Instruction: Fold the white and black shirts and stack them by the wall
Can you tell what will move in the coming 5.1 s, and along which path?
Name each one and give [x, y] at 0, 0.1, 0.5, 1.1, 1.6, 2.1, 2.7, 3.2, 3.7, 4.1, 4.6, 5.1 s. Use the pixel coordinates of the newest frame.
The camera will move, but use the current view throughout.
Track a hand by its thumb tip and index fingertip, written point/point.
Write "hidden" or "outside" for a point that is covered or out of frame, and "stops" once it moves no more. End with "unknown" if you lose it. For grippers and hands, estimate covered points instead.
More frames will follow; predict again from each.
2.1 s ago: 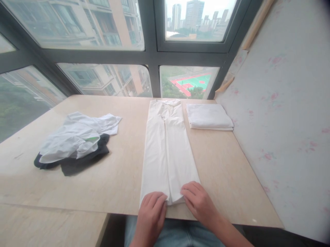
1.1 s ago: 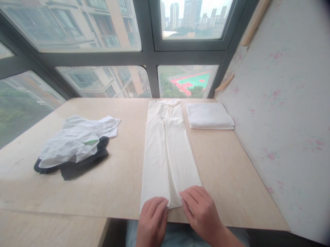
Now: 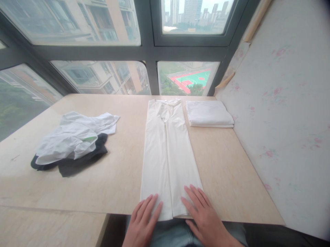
cream white shirt: [168, 152] [168, 152] [168, 156] [169, 157] [169, 157] [171, 173] [172, 162] [171, 158] stops
left hand: [154, 217]/[163, 205] [151, 217]/[161, 206] [143, 222]/[155, 214] [143, 226]/[155, 218] [142, 220]/[148, 216] [146, 217]/[152, 216] [145, 154]/[146, 156] [150, 180]/[149, 172] [155, 215]/[160, 208] [160, 212]/[164, 205] [160, 202]/[165, 193] [149, 200]/[157, 195]
right hand: [191, 217]/[181, 200] [193, 215]/[182, 202] [203, 219]/[189, 211] [205, 221]/[192, 216] [205, 211]/[196, 209] [219, 191]/[212, 189] [193, 144]/[190, 141] [214, 161]/[211, 154] [209, 194]/[201, 193] [206, 192]/[200, 192] [205, 181]/[200, 183] [204, 183]/[199, 180]

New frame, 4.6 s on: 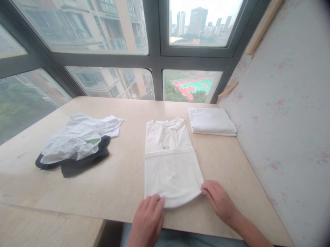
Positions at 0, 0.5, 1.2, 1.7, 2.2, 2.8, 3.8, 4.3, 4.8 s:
cream white shirt: [171, 163] [171, 163] [171, 162] [174, 172] [171, 164] [169, 163] [170, 163] [175, 161] [211, 112]
left hand: [159, 210]/[165, 201] [148, 208]/[156, 202] [144, 201]/[150, 197] unknown
right hand: [206, 190]/[201, 192] [206, 193]/[200, 189] [209, 191]/[200, 188] [221, 175]/[214, 169] [185, 135]/[182, 132] [189, 143]/[187, 137] [190, 155]/[189, 155] [198, 148]/[193, 145] [235, 103]/[233, 101]

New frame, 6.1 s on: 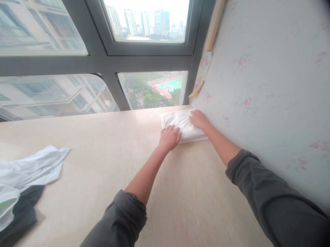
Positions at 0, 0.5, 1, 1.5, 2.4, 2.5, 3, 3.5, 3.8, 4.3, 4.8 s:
white sleeveless shirt with printed text: [22, 177] [22, 177] [22, 177] outside outside hidden [114, 245] [134, 202] [130, 219] [128, 242] outside
left hand: [181, 133]/[181, 130] [167, 138]/[165, 131] [89, 221]/[95, 219] outside unknown
right hand: [190, 116]/[191, 114] [197, 127]/[198, 121] [161, 206]/[165, 214] [161, 202]/[165, 210] [161, 201]/[166, 209] [162, 198]/[166, 207] [172, 192]/[169, 172] [162, 230]/[160, 207] [187, 202]/[183, 200] [197, 224]/[196, 217] outside/[192, 222]

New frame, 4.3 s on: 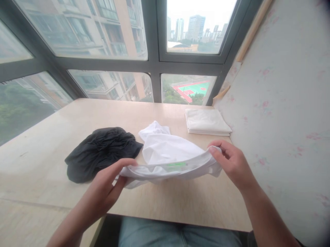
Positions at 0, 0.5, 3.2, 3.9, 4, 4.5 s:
white sleeveless shirt with printed text: [170, 158] [170, 169] [158, 166] [153, 164] stops
black shirt: [102, 152] [102, 152] [102, 152] [95, 138] [94, 137] [93, 140]
right hand: [211, 149]/[210, 153] [218, 150]/[210, 139] [183, 112]/[180, 108] [175, 149]/[174, 141] stops

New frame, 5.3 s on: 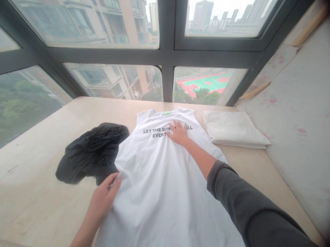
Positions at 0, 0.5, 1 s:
white sleeveless shirt with printed text: [166, 172] [169, 172] [175, 179]
left hand: [121, 179]/[121, 175] [119, 204]/[117, 195] [112, 163]/[105, 151]
right hand: [166, 132]/[169, 124] [172, 137]/[173, 129] [215, 188]/[210, 173]

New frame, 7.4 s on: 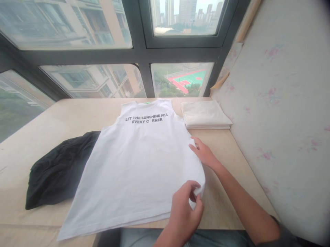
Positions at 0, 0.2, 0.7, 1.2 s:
white sleeveless shirt with printed text: [144, 159] [143, 158] [137, 159] [133, 164]
left hand: [197, 198]/[201, 189] [191, 206]/[196, 194] [175, 210]/[177, 198] [148, 214]/[150, 217]
right hand: [191, 145]/[190, 139] [178, 130]/[178, 126] [166, 116]/[165, 116] [156, 126]/[153, 122]

